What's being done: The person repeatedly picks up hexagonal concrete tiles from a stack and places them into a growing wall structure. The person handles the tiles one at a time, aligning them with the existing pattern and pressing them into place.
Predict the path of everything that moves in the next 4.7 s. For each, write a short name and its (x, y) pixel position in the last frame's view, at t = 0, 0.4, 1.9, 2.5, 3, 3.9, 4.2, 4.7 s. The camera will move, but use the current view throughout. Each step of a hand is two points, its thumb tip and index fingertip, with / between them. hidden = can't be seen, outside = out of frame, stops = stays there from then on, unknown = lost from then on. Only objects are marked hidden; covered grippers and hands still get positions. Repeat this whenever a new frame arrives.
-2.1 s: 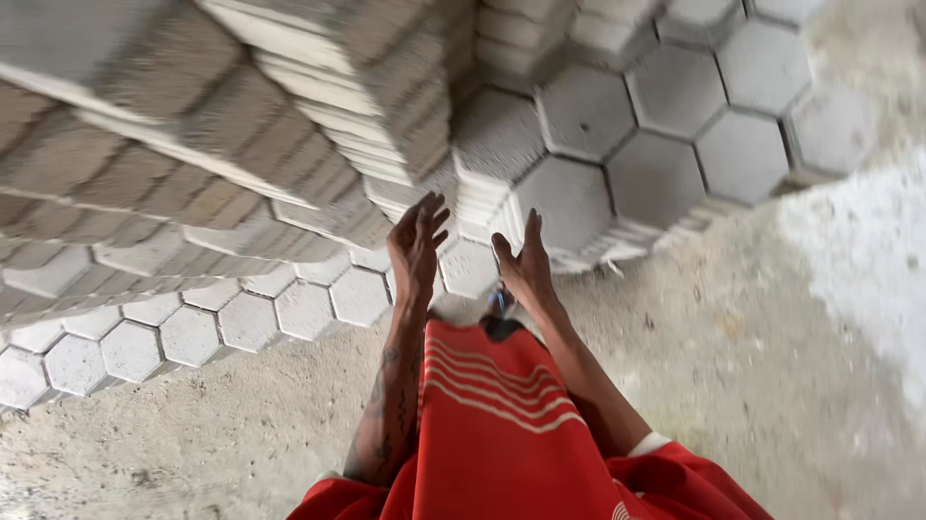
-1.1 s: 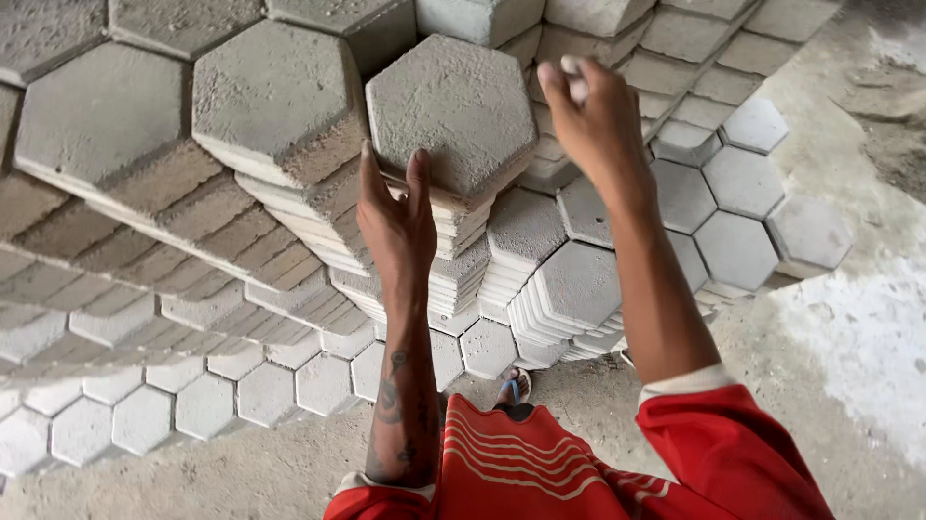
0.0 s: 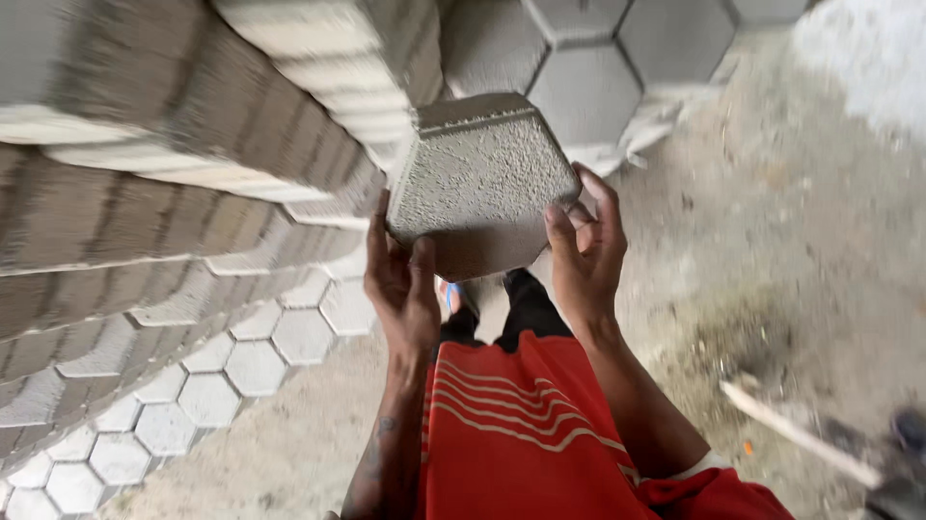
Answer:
gray hexagonal concrete tile: (480, 191) (490, 249) (484, 187) (481, 199) stops
gray hexagonal concrete tile: hidden hidden hidden outside outside (382, 22) (470, 114) (497, 249)
left hand: (421, 242)/(380, 201) (465, 266)/(451, 251) (465, 238)/(462, 236) (413, 215)/(413, 196) (329, 94)/(294, 69) (329, 120)/(277, 95) (394, 176)/(357, 132) (463, 253)/(457, 239)
right hand: (551, 214)/(573, 175) (525, 270)/(534, 262) (501, 211)/(509, 208) (479, 182)/(474, 185) outside outside (552, 119)/(568, 81) (526, 241)/(534, 240)

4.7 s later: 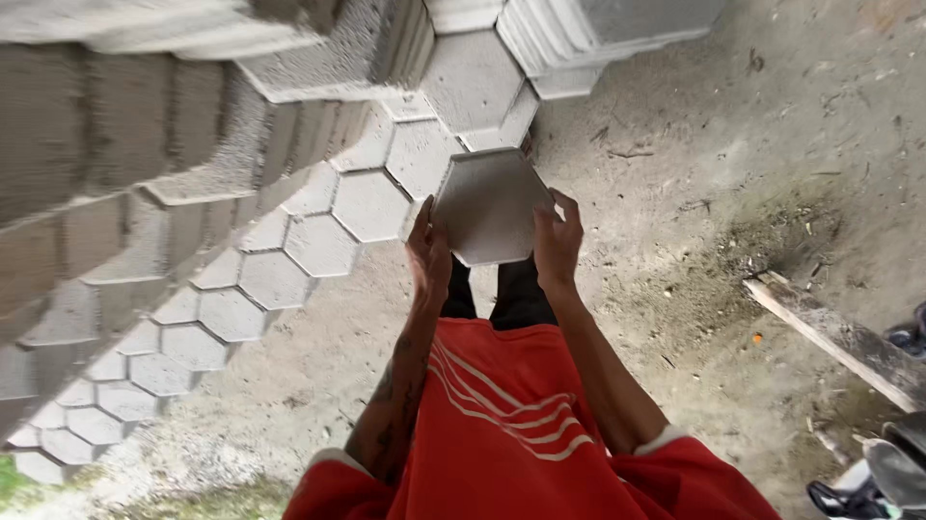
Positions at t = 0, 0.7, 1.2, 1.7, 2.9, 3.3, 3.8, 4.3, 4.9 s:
gray hexagonal concrete tile: (492, 207) (477, 96) (469, 76) (470, 78) (387, 330) stops
rough gray hexagonal concrete tile: hidden hidden hidden hidden hidden hidden outside (445, 234) (478, 115)
left hand: (440, 221)/(430, 195) (432, 112)/(420, 103) (430, 107)/(438, 102) (429, 109)/(431, 95) unknown
right hand: (538, 201)/(551, 190) (516, 101)/(536, 86) (511, 86)/(500, 104) (513, 96)/(501, 109) unknown

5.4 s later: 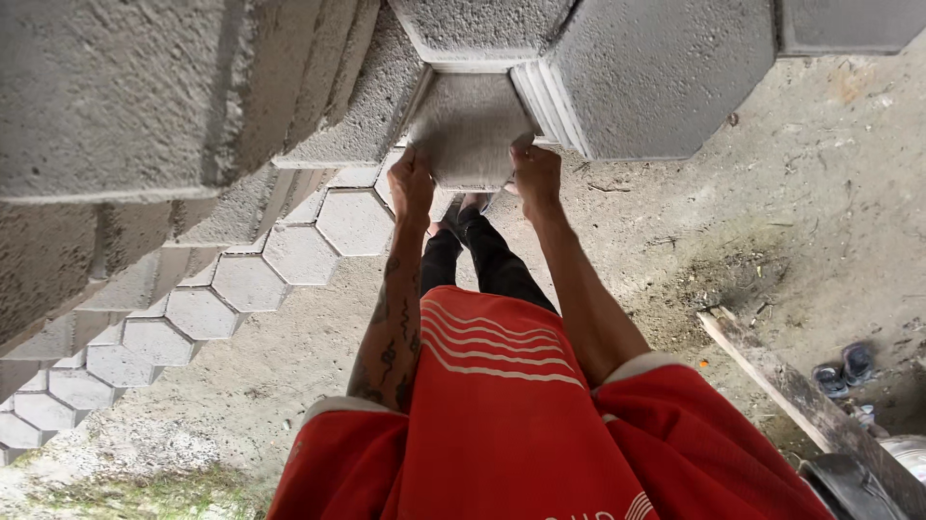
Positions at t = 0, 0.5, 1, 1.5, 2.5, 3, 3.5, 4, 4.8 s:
gray hexagonal concrete tile: hidden hidden outside outside (276, 159) (463, 260) (483, 218) (478, 185) (471, 144)
left hand: (421, 155)/(432, 160) (428, 157)/(415, 149) (391, 265)/(385, 240) outside/(59, 342) (150, 389)/(100, 313) (379, 333)/(366, 292) (429, 231)/(422, 211) (435, 217)/(441, 221) (425, 179)/(425, 177)
right hand: (518, 147)/(514, 152) (515, 144)/(508, 159) (459, 241)/(462, 243) (68, 135)/(81, 79) (261, 350)/(280, 267) (541, 311)/(552, 269) (531, 226)/(545, 212) (522, 214)/(519, 211) (531, 163)/(521, 193)

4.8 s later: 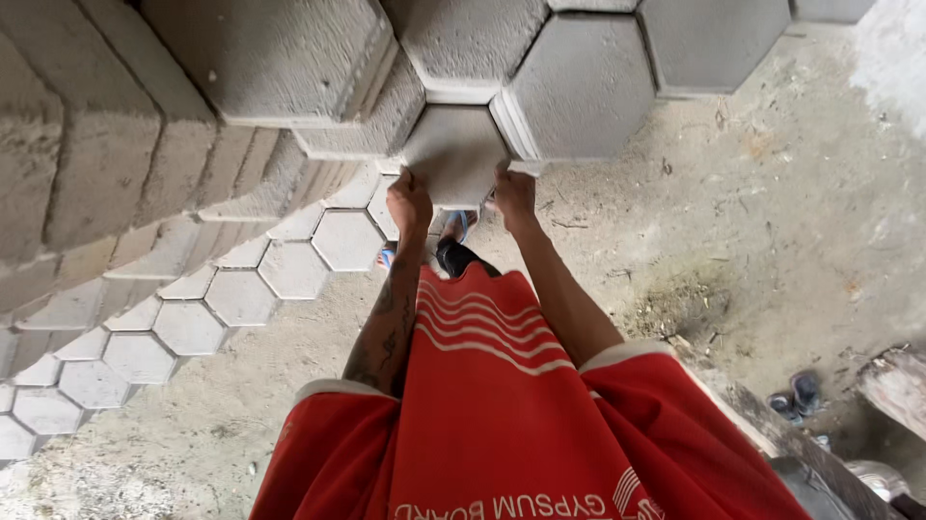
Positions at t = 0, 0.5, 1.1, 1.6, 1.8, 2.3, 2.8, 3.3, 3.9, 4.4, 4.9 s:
gray hexagonal concrete tile: (456, 155) (462, 157) (425, 233) (425, 233) (425, 233) (425, 233) (425, 233) (425, 233) (425, 233) hidden hidden
gray hexagonal concrete tile: (268, 43) (268, 43) (268, 43) (279, 142) (298, 158) (319, 156) (385, 276) (466, 257) (472, 209) (476, 171) (436, 295)
left hand: (419, 180)/(418, 180) (445, 215)/(454, 181) (387, 226)/(399, 218) (271, 289)/(262, 216) (278, 245)/(242, 187) (280, 174)/(233, 139) (317, 269)/(305, 218) (425, 226)/(406, 200) (426, 212)/(433, 217) (420, 189)/(426, 200) (392, 204)/(387, 191)
right hand: (502, 167)/(495, 191) (481, 214)/(479, 174) (475, 135)/(466, 111) (376, 151)/(390, 161) (410, 183)/(413, 189) (381, 99)/(375, 26) (467, 238)/(492, 186) (505, 232)/(519, 205) (512, 210)/(508, 208) (522, 170)/(512, 176) (449, 189)/(494, 152)

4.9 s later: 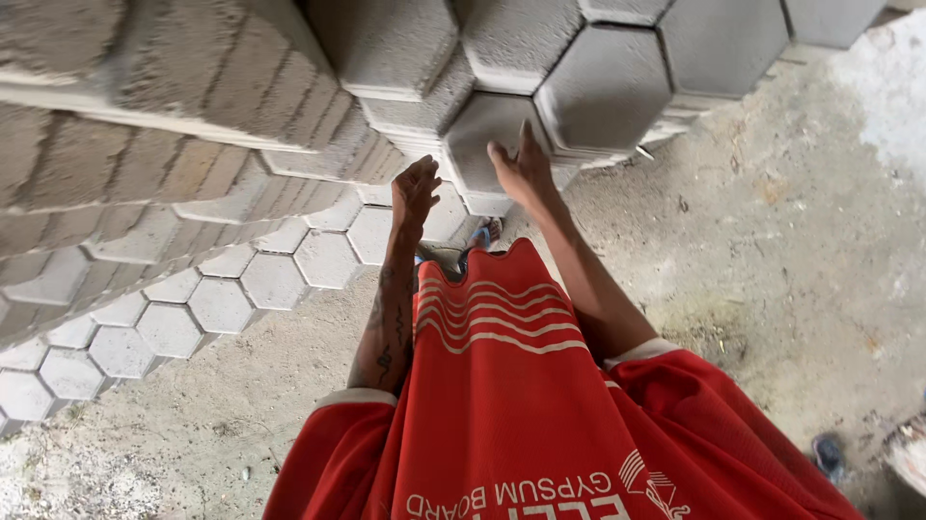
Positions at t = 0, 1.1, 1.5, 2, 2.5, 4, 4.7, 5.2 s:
gray hexagonal concrete tile: (383, 35) (415, 86) (447, 158) (506, 173) (506, 141) (451, 197) stops
left hand: (438, 163)/(432, 158) (380, 139)/(360, 122) (394, 173)/(378, 155) (466, 162)/(456, 151) (461, 161)/(470, 169) outside outside outside
right hand: (490, 142)/(528, 123) (434, 38)/(457, 23) (498, 162)/(505, 134) (545, 188)/(560, 165) (542, 165)/(535, 164) outside outside outside

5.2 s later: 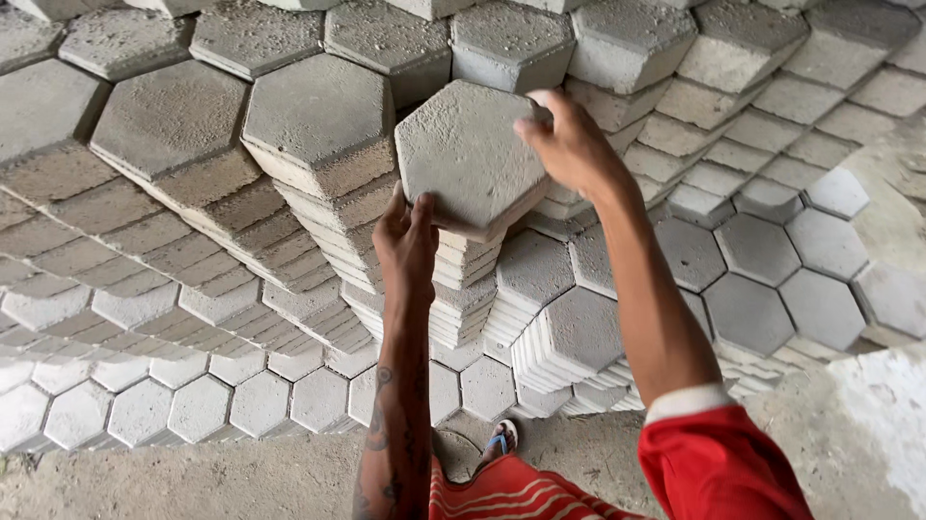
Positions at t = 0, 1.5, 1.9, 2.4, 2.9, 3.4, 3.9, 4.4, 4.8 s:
gray hexagonal concrete tile: (472, 153) (472, 403) (481, 368) (461, 374) (458, 382) stops
left hand: (426, 195)/(400, 186) (458, 393)/(451, 385) (463, 363)/(459, 354) (449, 365)/(442, 358) (438, 374)/(436, 361) stops
right hand: (516, 123)/(531, 103) (498, 405)/(501, 413) (504, 374)/(509, 376) (484, 375)/(485, 379) (497, 353)/(495, 347) (492, 361)/(488, 356) (487, 363)/(483, 349) (483, 360)/(477, 355) (469, 348)/(482, 351)

